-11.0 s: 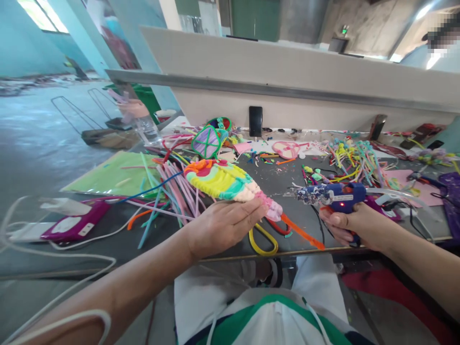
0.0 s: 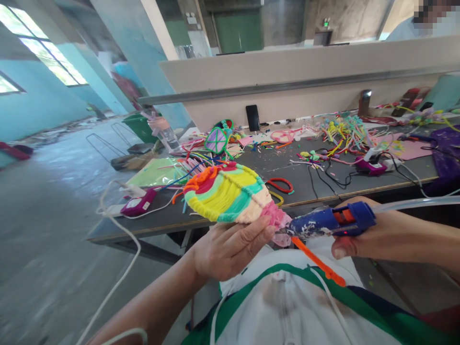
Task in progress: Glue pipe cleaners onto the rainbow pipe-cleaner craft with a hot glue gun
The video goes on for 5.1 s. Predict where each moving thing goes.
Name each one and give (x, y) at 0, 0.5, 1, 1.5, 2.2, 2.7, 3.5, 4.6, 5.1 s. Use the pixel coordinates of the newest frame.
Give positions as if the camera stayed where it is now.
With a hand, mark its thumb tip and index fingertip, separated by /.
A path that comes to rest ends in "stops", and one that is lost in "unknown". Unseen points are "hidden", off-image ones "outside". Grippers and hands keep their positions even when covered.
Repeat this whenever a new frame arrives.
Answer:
rainbow pipe-cleaner craft: (233, 196) (236, 196) (234, 201) (234, 202) (236, 203) (228, 205) (238, 208) (238, 208) (232, 207)
blue hot glue gun: hidden hidden (338, 222) (335, 221) (337, 226) (340, 195) hidden (335, 212) (339, 205)
left hand: (252, 245)/(270, 232) (253, 238)/(270, 229) (258, 232)/(273, 222) (259, 233)/(274, 223) (260, 234)/(274, 223) (267, 217)/(274, 218) (277, 228)/(286, 236) (275, 229)/(284, 236) (273, 220)/(280, 223)

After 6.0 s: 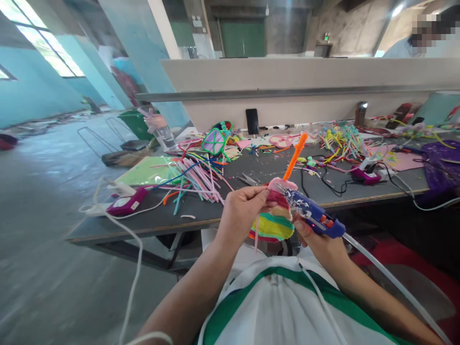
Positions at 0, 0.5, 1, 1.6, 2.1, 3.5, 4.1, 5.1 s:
right hand: (294, 221)/(297, 224) (295, 218)/(293, 224) (292, 219)/(293, 229) (294, 216)/(299, 235) (296, 217)/(300, 236) (295, 219)/(297, 232) (294, 217)/(295, 227) (292, 218)/(298, 235)

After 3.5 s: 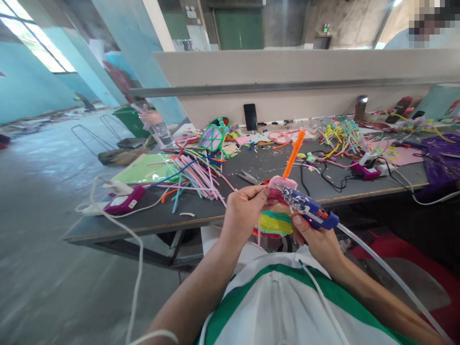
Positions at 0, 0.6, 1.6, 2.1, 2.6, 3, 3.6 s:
left hand: (274, 188)/(276, 187) (273, 189)/(276, 188) (273, 189)/(274, 188) (272, 189)/(275, 188) (273, 189)/(275, 188) (267, 187)/(266, 185) (271, 186)/(269, 184)
right hand: (294, 216)/(297, 229) (294, 214)/(295, 224) (292, 214)/(298, 231) (290, 215)/(296, 230) (291, 214)/(299, 234) (298, 218)/(300, 230) (300, 216)/(304, 222)

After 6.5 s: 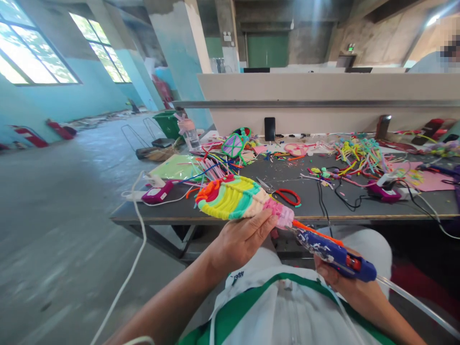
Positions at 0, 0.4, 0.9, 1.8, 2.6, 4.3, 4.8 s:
rainbow pipe-cleaner craft: (239, 199) (241, 200) (240, 205) (250, 206) (251, 207) stops
blue hot glue gun: (340, 257) (342, 259) (349, 266) (345, 272) (347, 273) stops
left hand: (263, 234)/(276, 220) (264, 234)/(277, 221) (262, 237)/(276, 225) (267, 244)/(280, 235) (269, 244)/(282, 236) (266, 244)/(281, 236) (269, 244)/(285, 236)

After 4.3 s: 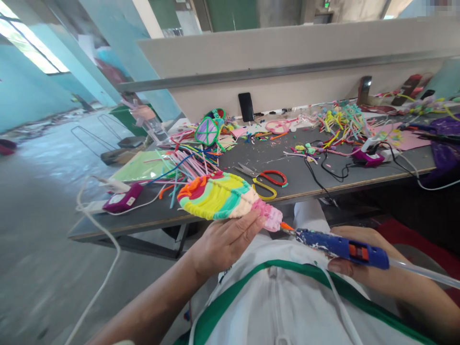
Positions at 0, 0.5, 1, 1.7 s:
left hand: (248, 234)/(264, 223) (252, 234)/(268, 222) (253, 234)/(267, 222) (257, 238)/(271, 227)
right hand: (327, 262)/(339, 262) (324, 265)/(340, 264) (322, 265)/(340, 267) (316, 264)/(336, 267)

